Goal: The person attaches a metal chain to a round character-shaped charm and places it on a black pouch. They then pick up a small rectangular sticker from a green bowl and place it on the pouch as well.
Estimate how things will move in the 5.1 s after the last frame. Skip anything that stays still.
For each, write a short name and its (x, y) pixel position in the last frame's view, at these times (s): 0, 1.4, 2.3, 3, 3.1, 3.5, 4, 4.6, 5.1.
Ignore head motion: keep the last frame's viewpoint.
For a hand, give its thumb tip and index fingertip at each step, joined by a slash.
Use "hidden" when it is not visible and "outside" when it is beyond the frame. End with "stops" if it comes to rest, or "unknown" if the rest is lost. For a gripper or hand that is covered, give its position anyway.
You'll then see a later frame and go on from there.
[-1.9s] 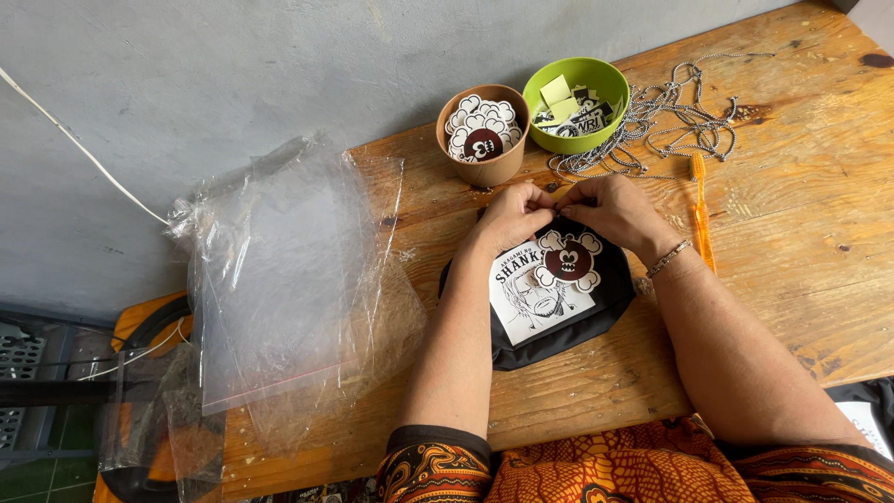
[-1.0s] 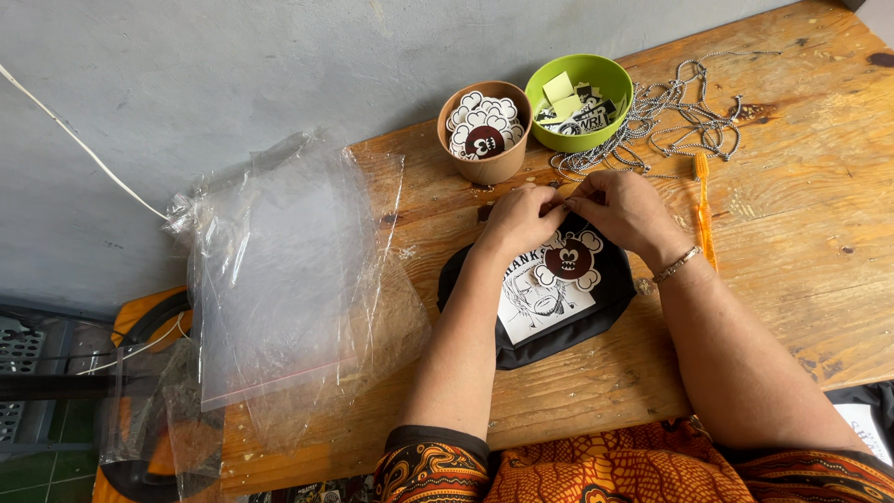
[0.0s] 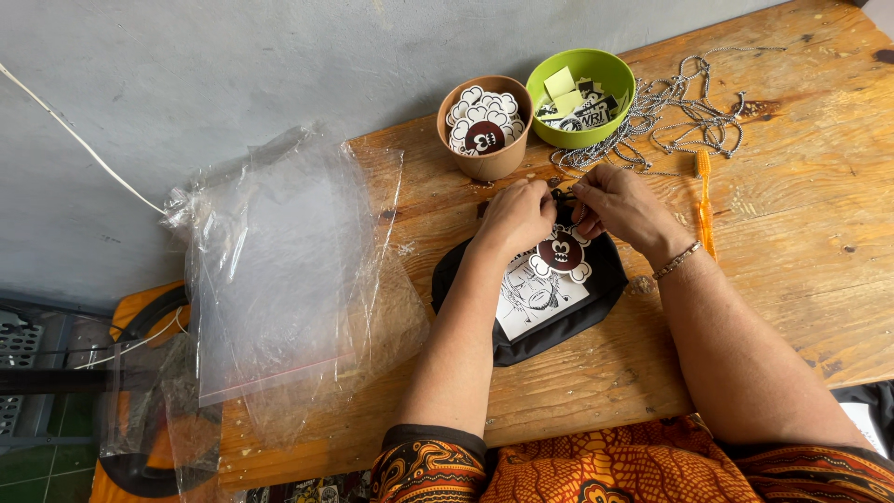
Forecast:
left hand: (549, 199)/(550, 204) (544, 203)/(557, 198) (545, 200)/(554, 182) (552, 204)/(548, 204) (547, 198)/(546, 203) (547, 190)/(548, 194) (555, 197)/(554, 185) stops
right hand: (574, 188)/(575, 197) (567, 190)/(569, 199) (566, 191)/(567, 196) (564, 190)/(565, 197) (564, 191)/(564, 196) (568, 187)/(568, 193) (564, 191)/(566, 194) (556, 195)/(559, 195) (554, 196)/(558, 196)

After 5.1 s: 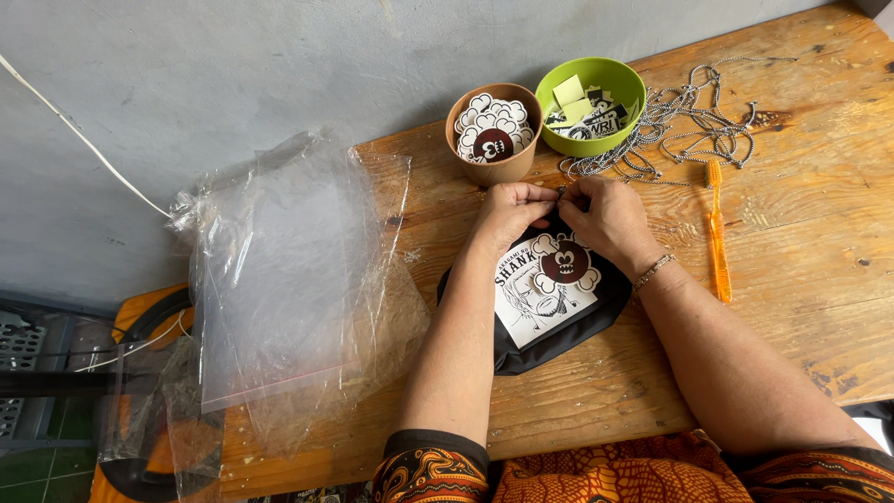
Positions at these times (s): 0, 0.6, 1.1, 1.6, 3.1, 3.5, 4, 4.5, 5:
short metal ball chain: (560, 197) (551, 201) (551, 200) (548, 203) (555, 200) (556, 201) (552, 202) (547, 204) (548, 224)
left hand: (558, 206)/(558, 192) (549, 212)/(537, 181) (549, 209)/(544, 183) (547, 206)/(539, 178) (547, 206)/(553, 196) (550, 207)/(556, 194) (550, 211)/(548, 190) (543, 199)/(541, 180) (541, 203)/(549, 188)
right hand: (562, 205)/(565, 205) (554, 205)/(552, 198) (558, 205)/(560, 199) (556, 206)/(561, 203) (561, 208)/(562, 211) (562, 204)/(560, 207) (561, 206)/(557, 202) (561, 204)/(557, 202) (556, 227)/(558, 218)

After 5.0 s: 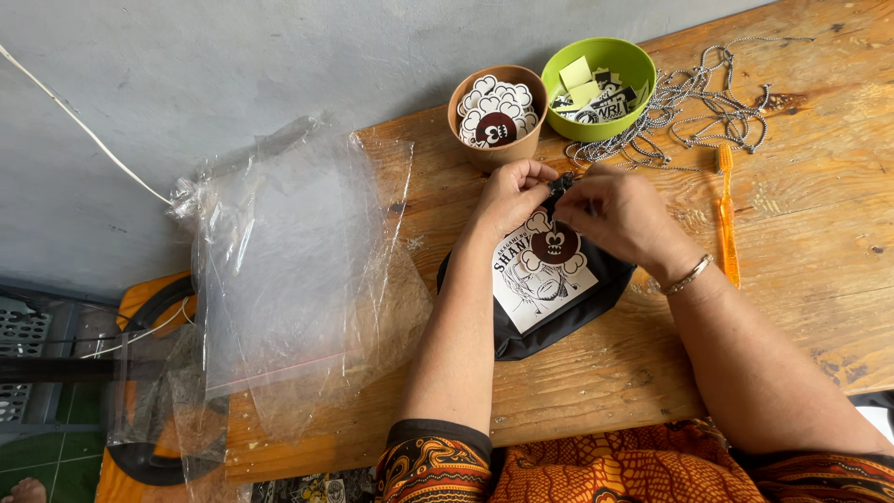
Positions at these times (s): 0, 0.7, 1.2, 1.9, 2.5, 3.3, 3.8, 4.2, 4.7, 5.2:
round skull-and-crossbones charm: (555, 243) (555, 252) (551, 243) (581, 236) (575, 235) (577, 230) (576, 232) (570, 231) (566, 216) (576, 208)
short metal ball chain: (553, 211) (549, 216) (559, 208) (561, 192) (556, 192) (567, 180) (558, 195) (560, 189) (554, 190) (549, 199)
left hand: (546, 190)/(555, 175) (544, 194)/(552, 177) (544, 188)/(553, 176) (548, 195)/(557, 183) (555, 197)/(554, 181) (560, 184)/(566, 179) (560, 178)/(564, 174) (553, 194)/(564, 185) (555, 188)/(551, 174) (546, 185)/(549, 175)
right hand: (562, 215)/(564, 205) (555, 228)/(557, 226) (573, 237)/(567, 231) (579, 197)/(576, 193) (559, 197)/(555, 193) (566, 180)/(570, 194) (557, 203)/(564, 197) (569, 200)/(564, 192) (563, 199)/(560, 192) (558, 224)/(559, 214)

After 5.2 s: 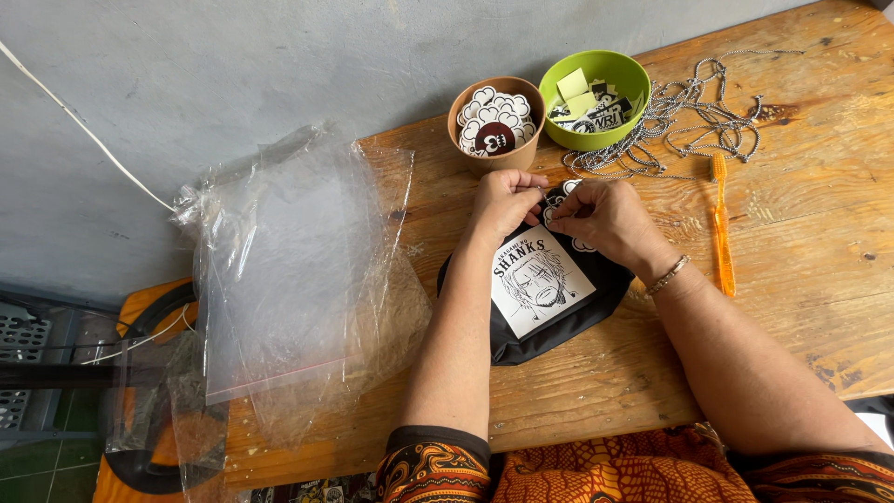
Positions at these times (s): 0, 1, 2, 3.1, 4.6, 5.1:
short metal ball chain: (546, 207) (556, 190) (558, 193) (557, 194) (557, 198) (549, 195)
left hand: (544, 193)/(547, 183) (554, 189)/(550, 192) (558, 196)/(560, 192) (561, 199)/(557, 197) (561, 210)/(571, 186) (553, 193)/(558, 197)
right hand: (556, 231)/(556, 221) (559, 195)/(572, 177) (560, 195)/(556, 190) (560, 195)/(558, 195) (567, 198)/(566, 198) (560, 198)/(556, 195)

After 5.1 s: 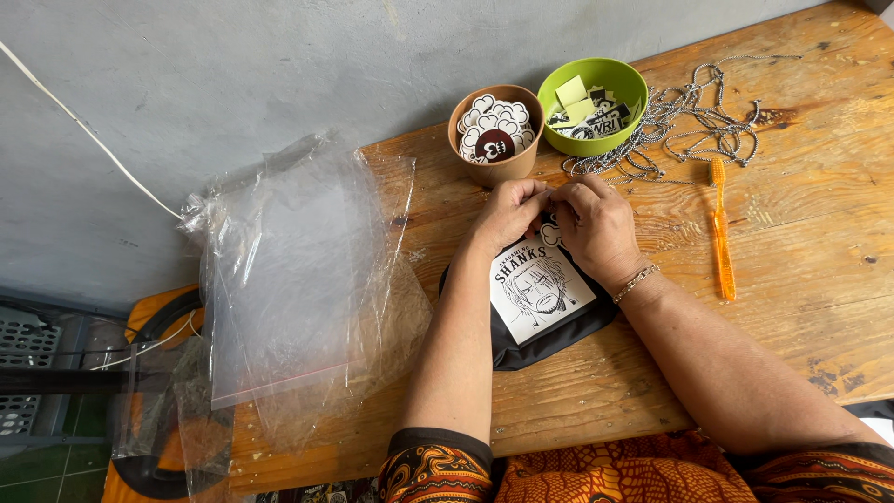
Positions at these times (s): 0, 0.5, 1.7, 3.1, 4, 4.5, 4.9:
black pouch with white printed patch: (536, 288) (535, 287) (537, 284) (527, 269) stops
round skull-and-crossbones charm: (557, 228) (572, 216) (586, 224) (578, 226) (584, 223) (580, 220) (590, 219)
left hand: (554, 198)/(559, 201) (548, 195)/(552, 200) (606, 338)/(549, 247) (565, 255)/(530, 227) (547, 254)/(520, 224) (559, 262)/(520, 230) (556, 271)/(528, 232)
right hand: (560, 203)/(556, 200) (566, 220)/(567, 214) (590, 227)/(609, 213) (560, 244)/(551, 215) (553, 270)/(537, 231) (566, 265)/(555, 264) (571, 258)/(564, 260)

